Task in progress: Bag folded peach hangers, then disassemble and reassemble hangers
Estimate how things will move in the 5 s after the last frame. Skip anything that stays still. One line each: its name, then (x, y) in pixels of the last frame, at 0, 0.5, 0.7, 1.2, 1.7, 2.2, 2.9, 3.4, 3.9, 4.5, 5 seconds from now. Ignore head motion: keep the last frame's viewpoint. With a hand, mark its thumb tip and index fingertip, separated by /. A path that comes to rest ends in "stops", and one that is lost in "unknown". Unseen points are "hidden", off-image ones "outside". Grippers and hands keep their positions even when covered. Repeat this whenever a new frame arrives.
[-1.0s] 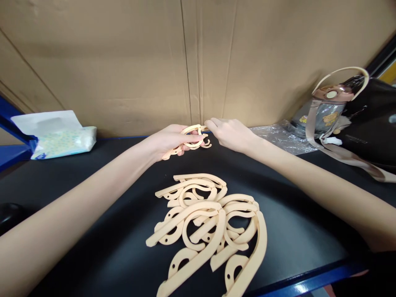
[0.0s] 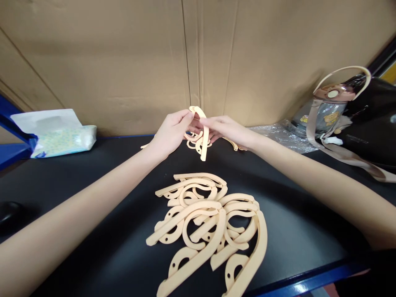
peach folding hanger: (204, 130) (218, 120) (229, 128) (215, 125) (260, 128) (205, 116) (202, 132) hidden hidden hidden hidden
peach hanger hook: (193, 132) (196, 121) (200, 122) (202, 127) (194, 134) hidden hidden hidden hidden hidden hidden
peach hanger clip piece: hidden hidden hidden hidden hidden (189, 133) (191, 144) (201, 133) (171, 140) (144, 146) hidden
peach hanger arm piece: hidden hidden hidden hidden hidden hidden hidden (221, 122) (238, 126) hidden hidden
left hand: (195, 113)/(203, 123) (197, 123)/(202, 129) (201, 123)/(207, 130) (205, 126)/(208, 134) (201, 129)/(194, 130) (191, 120)/(202, 130) (203, 135)/(207, 141) (202, 136)/(203, 144) unknown
right hand: (197, 118)/(198, 134) (210, 117)/(211, 121) (214, 121)/(212, 120) (219, 126)/(214, 126) (229, 104)/(227, 113) (227, 110)/(227, 108) (214, 130)/(211, 133) (223, 123)/(223, 127) (236, 124)/(236, 126) (218, 132)/(218, 135) (197, 182)/(202, 182)

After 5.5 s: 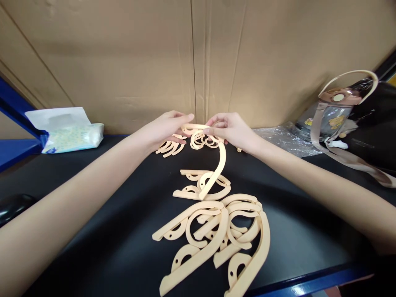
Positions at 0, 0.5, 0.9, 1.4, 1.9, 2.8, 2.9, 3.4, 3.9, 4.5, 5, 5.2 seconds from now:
peach folding hanger: (213, 148) (227, 131) (230, 124) (241, 147) (251, 135) (231, 120) (215, 132) (192, 125) (189, 141) (184, 139) (198, 135) (204, 130)
peach hanger clip piece: hidden hidden (196, 131) (202, 145) (185, 134) hidden hidden hidden hidden hidden hidden hidden
peach hanger arm piece: hidden hidden hidden hidden hidden hidden hidden (208, 107) (205, 123) (236, 115) hidden hidden
peach hanger hook: hidden hidden hidden hidden hidden hidden hidden hidden hidden (194, 137) (187, 131) (191, 131)
left hand: (194, 118)/(194, 123) (203, 118)/(208, 119) (193, 121)/(199, 120) (207, 131)/(214, 136) (189, 127)/(191, 131) (198, 109)/(214, 133) (208, 119)/(218, 130) (198, 120)/(201, 120) (205, 138)/(200, 137) (208, 136)/(203, 140) (194, 115)/(204, 120) (201, 112)/(212, 119)
right hand: (202, 133)/(207, 131) (214, 114)/(215, 114) (216, 113)/(219, 116) (221, 126)/(218, 130) (239, 121)/(236, 124) (240, 95)/(238, 97) (237, 98)/(234, 97) (227, 114)/(228, 113) (216, 128)/(211, 130) (238, 115)/(237, 124) (220, 117)/(218, 127) (200, 122)/(205, 133)

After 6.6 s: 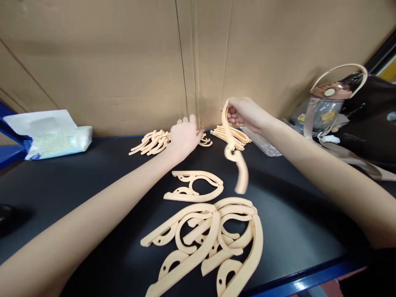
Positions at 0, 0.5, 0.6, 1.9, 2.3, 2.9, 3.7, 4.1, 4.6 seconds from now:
peach folding hanger: (231, 144) (198, 126) (198, 129) hidden hidden hidden hidden hidden hidden
peach folding hanger: (196, 186) (196, 186) (196, 186) (196, 186) (196, 186) (196, 185) (220, 169) (230, 146) (230, 148)
peach hanger clip piece: hidden (182, 146) (184, 147) (148, 140) hidden hidden hidden hidden hidden
peach hanger arm piece: hidden hidden hidden (236, 126) (241, 133) hidden hidden hidden hidden
peach hanger clip piece: hidden hidden hidden hidden hidden hidden hidden (178, 160) (199, 136)
left hand: (204, 129)/(199, 128) (191, 130)/(196, 135) (193, 131)/(198, 136) (157, 129)/(153, 131) (183, 131)/(181, 135) (184, 173)/(179, 174) (184, 147)/(194, 149) (186, 140)/(190, 145) (201, 134)/(204, 137)
right hand: (224, 107)/(224, 112) (211, 122)/(213, 123) (208, 125)/(209, 128) (230, 122)/(229, 123) (233, 128)/(235, 135) (191, 179)/(196, 175) (178, 150)/(186, 156) (201, 133)/(204, 137) (220, 131)/(212, 131)

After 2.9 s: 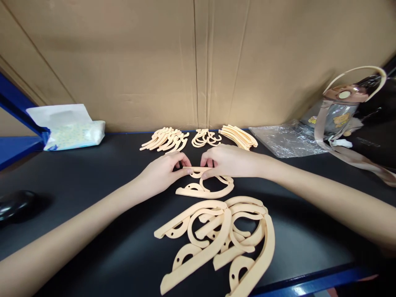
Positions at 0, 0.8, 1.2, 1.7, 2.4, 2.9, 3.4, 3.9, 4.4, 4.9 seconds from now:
peach folding hanger: (206, 181) (233, 166) (242, 144) (241, 147) (263, 127) (213, 132) (198, 150) (183, 151) (193, 143) (212, 131)
peach hanger clip piece: hidden hidden (189, 157) (210, 134) (173, 133) hidden hidden hidden hidden hidden
peach hanger arm piece: hidden hidden hidden hidden hidden (226, 106) (206, 131) (228, 116) (242, 126) hidden
peach hanger hook: hidden hidden hidden hidden hidden hidden (210, 151) (199, 155) (200, 146) (201, 136)
left hand: (195, 170)/(189, 171) (197, 143)/(206, 146) (197, 137)/(202, 142) (212, 132)/(215, 135) (182, 128)/(176, 126) (211, 129)/(219, 134) (206, 137)/(209, 142) (204, 144)/(197, 145) (199, 124)/(196, 126) (209, 121)/(209, 129)
right hand: (202, 176)/(206, 173) (192, 146)/(199, 152) (213, 130)/(215, 135) (230, 130)/(221, 130) (225, 118)/(227, 125) (234, 100)/(232, 97) (215, 131)/(211, 133) (234, 123)/(229, 122) (240, 124)/(240, 127) (207, 129)/(212, 137)

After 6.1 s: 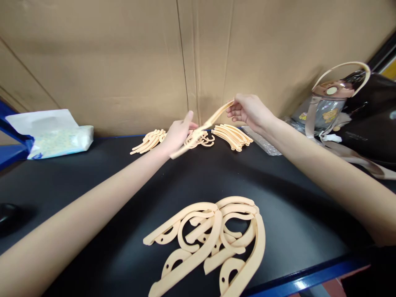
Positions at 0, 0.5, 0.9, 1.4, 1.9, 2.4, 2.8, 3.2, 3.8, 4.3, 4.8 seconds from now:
peach folding hanger: (189, 234) (189, 234) (189, 234) (189, 234) (189, 234) (189, 234) (189, 234) (189, 234) (207, 193) (228, 159) (237, 155)
peach hanger clip piece: hidden (191, 143) (195, 140) (172, 127) (168, 139) hidden hidden hidden hidden hidden hidden
peach hanger arm piece: hidden hidden hidden (217, 128) (220, 139) hidden hidden hidden hidden hidden hidden
peach hanger clip piece: hidden hidden hidden hidden hidden hidden hidden hidden hidden (174, 175) (200, 157)
left hand: (197, 114)/(199, 131) (203, 128)/(204, 134) (205, 130)/(202, 139) (180, 126)/(179, 132) (177, 128)/(172, 126) (196, 176)/(192, 172) (219, 152)/(215, 144) (199, 158)/(200, 148) (199, 178)/(194, 167) (189, 155)/(194, 155) (211, 143)/(215, 146)
right hand: (232, 103)/(230, 105) (213, 127)/(211, 128) (215, 131)/(214, 132) (216, 126)/(220, 129) (212, 130)/(214, 132) (222, 150)/(218, 143) (223, 147)/(222, 147) (204, 188)/(202, 180) (203, 170)/(214, 170) (222, 139)/(224, 142) (223, 139)/(219, 142)

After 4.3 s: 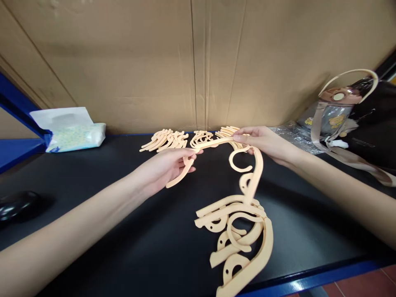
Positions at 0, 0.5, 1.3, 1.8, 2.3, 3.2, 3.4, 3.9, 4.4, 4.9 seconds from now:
peach folding hanger: (235, 158) (243, 155) (278, 120) (227, 134) (197, 154) (178, 175) (175, 172) (182, 169) (190, 151) (203, 123)
peach hanger clip piece: (182, 172) (207, 156) (172, 126) hidden hidden hidden hidden hidden hidden hidden
peach hanger arm piece: hidden hidden hidden (223, 117) (215, 135) (230, 117) (243, 120) (240, 133) hidden hidden
left hand: (197, 153)/(202, 153) (218, 143)/(223, 145) (178, 123)/(176, 126) (196, 120)/(212, 145) (204, 140)/(210, 144) (204, 144)/(198, 149) (197, 139)/(188, 141) (186, 125)/(190, 131) (171, 111)/(177, 107) (185, 123)/(193, 132)
right hand: (229, 139)/(231, 142) (230, 139)/(225, 142) (237, 114)/(237, 120) (238, 108)/(241, 111) (211, 138)/(210, 137) (230, 117)/(229, 124) (239, 105)/(234, 108) (225, 114)/(227, 121) (193, 128)/(195, 138) (212, 120)/(210, 121)

